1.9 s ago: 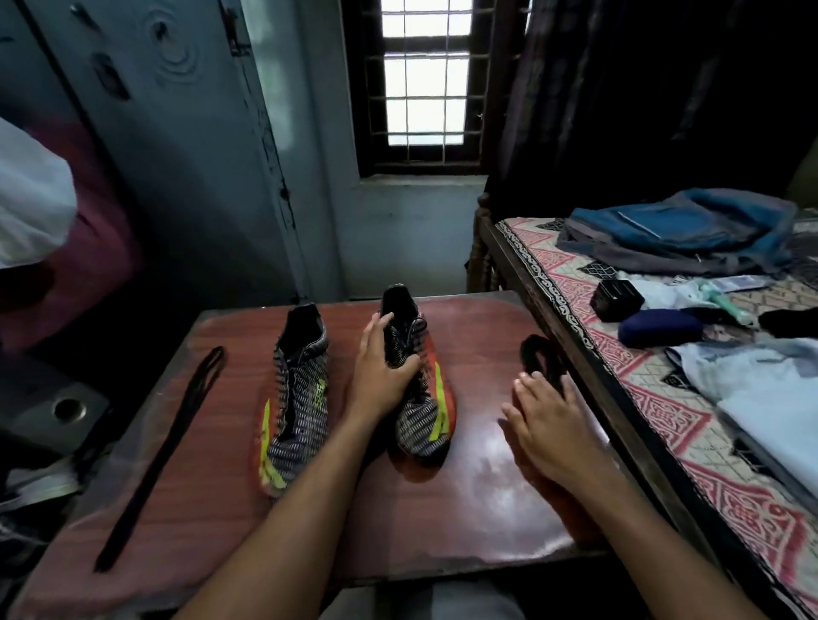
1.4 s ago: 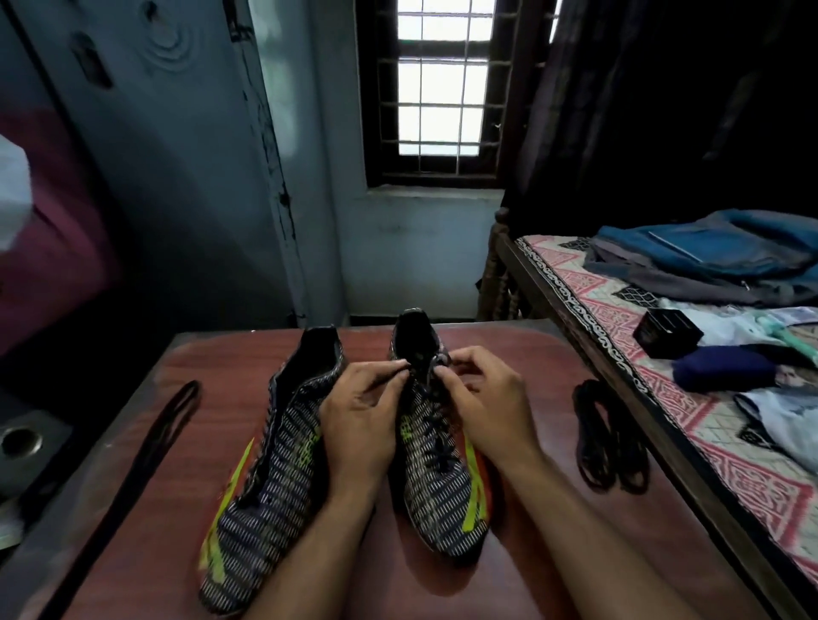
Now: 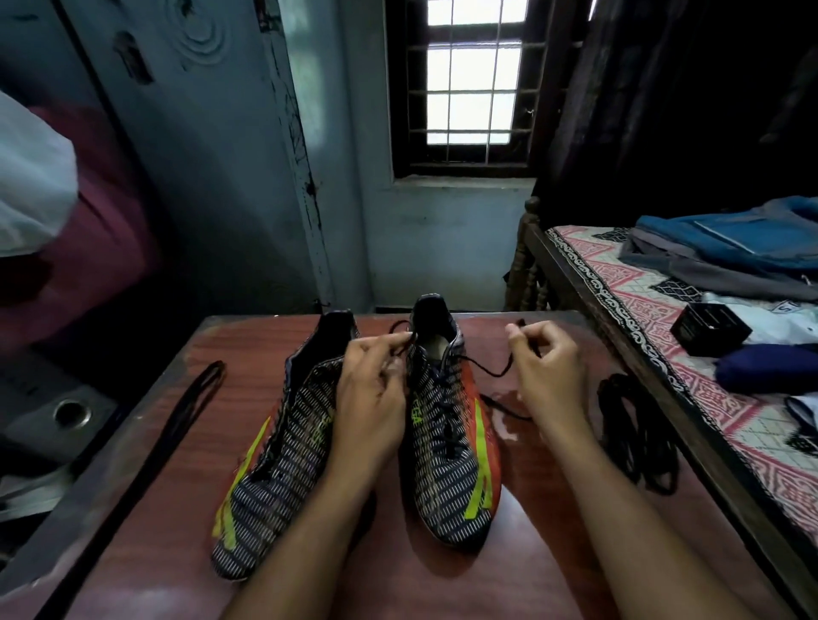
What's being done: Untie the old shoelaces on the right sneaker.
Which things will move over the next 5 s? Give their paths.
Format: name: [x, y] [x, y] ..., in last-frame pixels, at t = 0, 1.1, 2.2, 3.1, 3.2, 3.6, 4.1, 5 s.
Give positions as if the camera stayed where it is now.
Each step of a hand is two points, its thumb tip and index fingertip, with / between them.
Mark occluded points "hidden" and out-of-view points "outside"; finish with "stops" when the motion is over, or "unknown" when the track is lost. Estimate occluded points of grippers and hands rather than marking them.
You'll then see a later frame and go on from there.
left hand: [395, 358]/[416, 333] [429, 382]/[432, 363] [422, 375]/[424, 356] [426, 371]/[424, 355] [429, 371]/[428, 359] [425, 364]/[426, 355] [428, 372]/[428, 361] [428, 369]/[430, 367]
right hand: [507, 327]/[514, 344] [441, 375]/[445, 374] [440, 358]/[442, 359] [435, 365]/[431, 358] [436, 364]/[431, 356] [430, 375]/[433, 352] [440, 361]/[436, 350] [437, 363]/[437, 354]

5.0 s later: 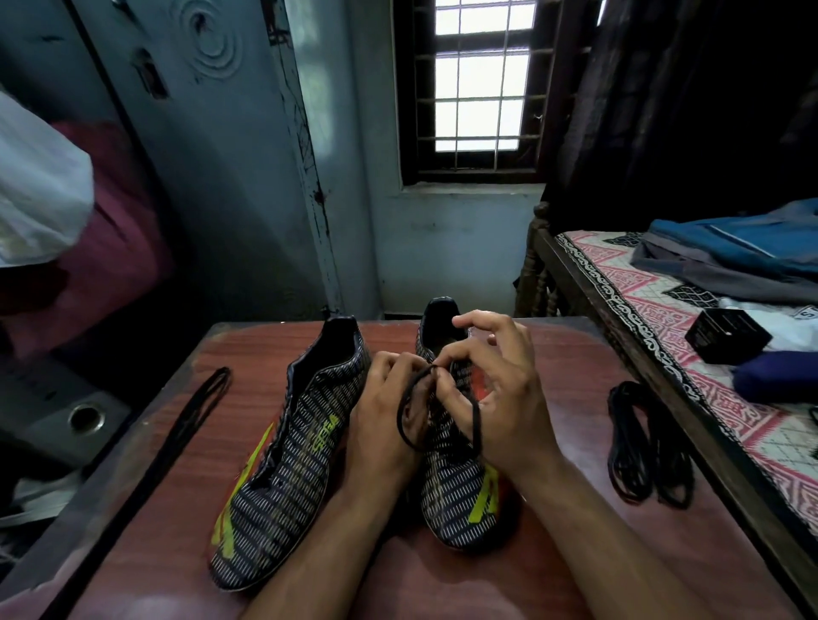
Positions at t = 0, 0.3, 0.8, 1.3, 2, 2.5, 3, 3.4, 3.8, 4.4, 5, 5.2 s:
black shoelace: [436, 381] [433, 383] [437, 394] [449, 400] [453, 397] [451, 395] [448, 387] [447, 387] [439, 384] [435, 378] stops
left hand: [431, 375]/[433, 374] [437, 377]/[435, 372] [397, 353]/[398, 355] [396, 386]/[406, 333] [428, 379]/[432, 371] [410, 367]/[414, 360] [455, 391]/[443, 372] [457, 393]/[449, 375] [444, 389]/[437, 380] [449, 383]/[440, 362] [427, 363]/[423, 363] [439, 375]/[430, 353]
right hand: [440, 369]/[440, 360] [438, 372]/[437, 364] [448, 371]/[454, 343] [488, 354]/[490, 329] [499, 359]/[487, 370] [464, 383]/[457, 368] [455, 383]/[452, 377] [449, 390]/[463, 395] [450, 386]/[444, 373] [445, 372]/[449, 365] [440, 376]/[437, 367] [448, 368]/[447, 364]

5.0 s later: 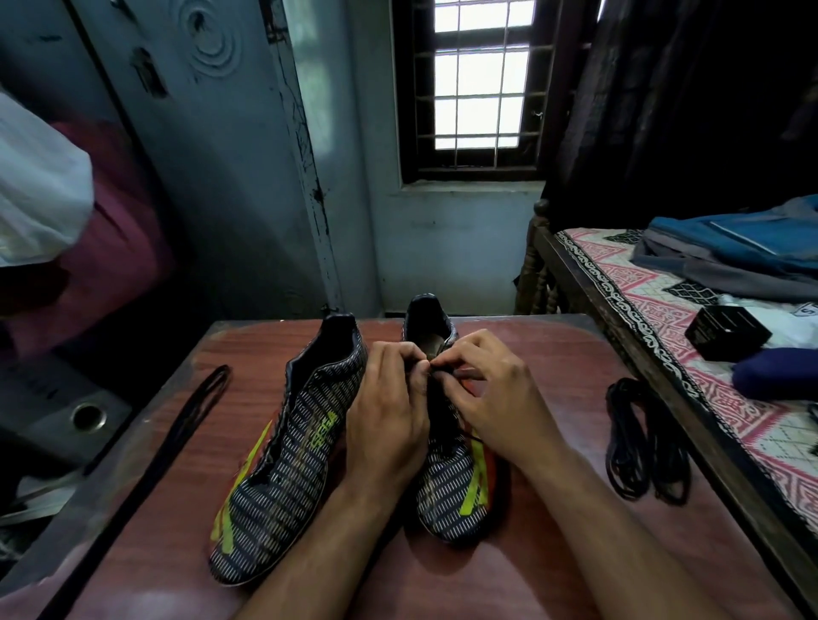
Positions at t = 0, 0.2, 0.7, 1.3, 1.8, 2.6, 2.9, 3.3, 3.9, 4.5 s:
black shoelace: [435, 377] [435, 371] [425, 369] [433, 373] [439, 368] [436, 377] [438, 377] [450, 379] [457, 401] [431, 402]
left hand: [424, 361]/[420, 360] [436, 372]/[428, 350] [442, 383]/[432, 368] [421, 356]/[417, 351] [442, 371]/[436, 346] [424, 364]/[424, 350] [420, 360]/[424, 343] [437, 374]/[427, 349] [421, 368]/[416, 353] [360, 370]/[373, 328]
right hand: [438, 373]/[435, 364] [445, 366]/[444, 361] [432, 367]/[432, 360] [442, 371]/[441, 354] [453, 358]/[450, 354] [448, 376]/[441, 354] [443, 370]/[450, 369] [459, 348]/[461, 349] [478, 325]/[482, 333] [431, 375]/[417, 364]

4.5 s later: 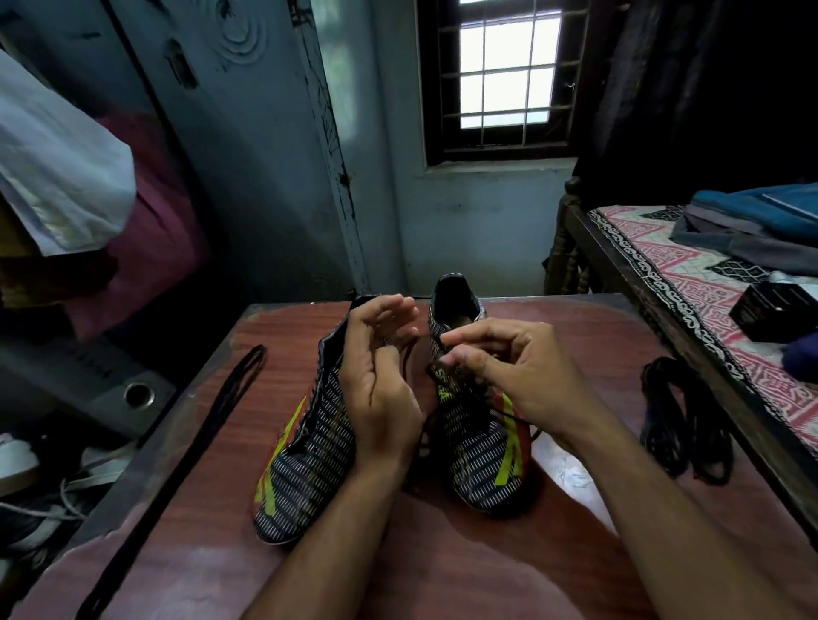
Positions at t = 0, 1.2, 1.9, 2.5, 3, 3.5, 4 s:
black-and-white sneaker with yellow and orange sides: [476, 401] [474, 369] stops
black shoelace: [460, 378] [486, 355] [468, 356] [473, 362] [465, 355] stops
left hand: [390, 346]/[402, 305] [484, 381]/[466, 327] [464, 356]/[469, 342] [469, 357]/[465, 350] [460, 357]/[460, 339] [454, 344]/[448, 340] [454, 347]/[449, 347]
right hand: [459, 351]/[446, 340] [507, 393]/[509, 400] [470, 365]/[473, 353] [471, 367]/[474, 357] [469, 348]/[471, 350] [462, 363]/[459, 347] [466, 347]/[464, 340]

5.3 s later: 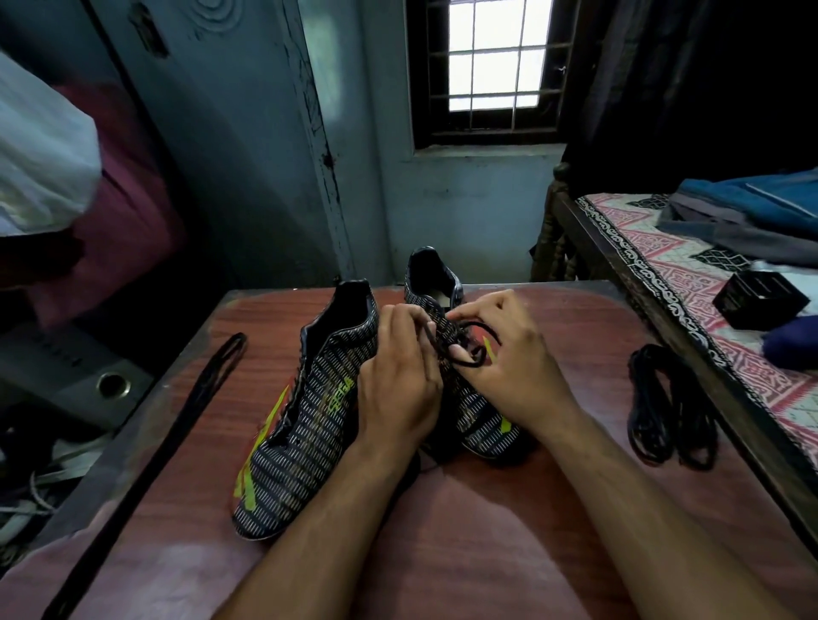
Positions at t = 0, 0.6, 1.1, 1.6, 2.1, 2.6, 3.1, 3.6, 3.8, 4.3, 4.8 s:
black shoelace: [456, 340] [461, 351] [449, 346] [445, 347] [443, 343] [445, 360] [464, 356] [499, 357] [494, 358] [472, 350] [452, 349]
left hand: [428, 325]/[428, 325] [448, 342]/[442, 335] [445, 347]/[449, 314] [440, 328]/[439, 326] [445, 338]/[443, 338] [457, 358]/[453, 332] [450, 336]/[443, 330] [480, 359]/[464, 336] [471, 360]/[464, 342] [468, 349]/[448, 340] [447, 351]/[438, 351]
right hand: [452, 350]/[447, 317] [462, 326]/[456, 318] [455, 335]/[454, 329] [447, 351]/[445, 335] [453, 331]/[451, 319] [455, 333]/[449, 325] [484, 308]/[481, 306] [536, 320]/[562, 301] [530, 355]/[527, 311] [462, 342]/[463, 337] [458, 354]/[450, 338]

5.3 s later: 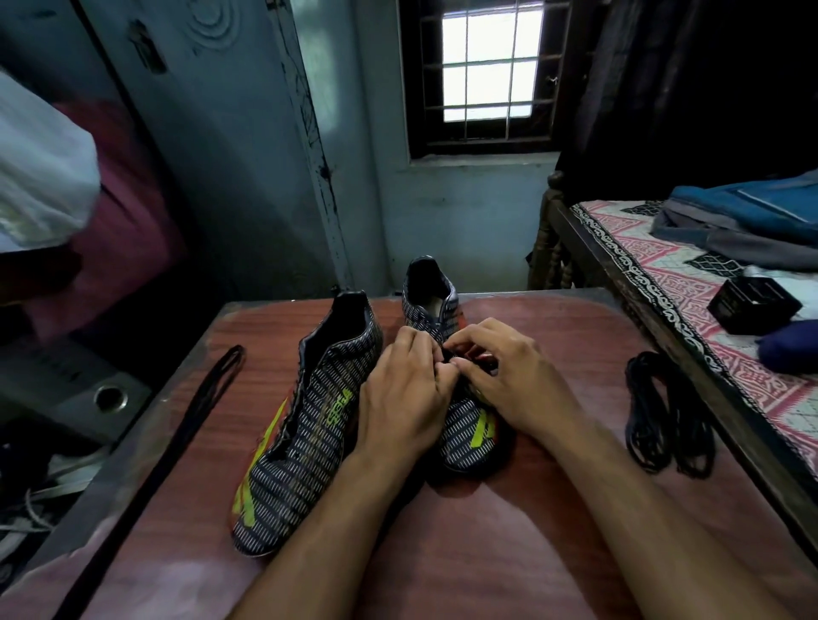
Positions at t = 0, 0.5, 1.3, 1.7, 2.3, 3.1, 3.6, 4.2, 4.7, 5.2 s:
black shoelace: [450, 357] [452, 361] [453, 352] [444, 352] [455, 345] [451, 350] [456, 348] [442, 343] [446, 349] [431, 361]
left hand: [449, 360]/[435, 364] [452, 367]/[443, 354] [455, 366]/[449, 347] [448, 353]/[442, 348] [460, 356]/[451, 338] [449, 341]/[446, 337] [472, 359]/[454, 340] [444, 342]/[437, 334] [465, 358]/[448, 335] [446, 349]/[443, 343]
right hand: [451, 361]/[445, 348] [457, 362]/[462, 366] [463, 342]/[459, 343] [455, 348]/[450, 343] [463, 335]/[459, 333] [456, 353]/[453, 343] [476, 330]/[465, 325] [459, 351]/[453, 324] [472, 330]/[463, 329] [448, 349]/[444, 331]

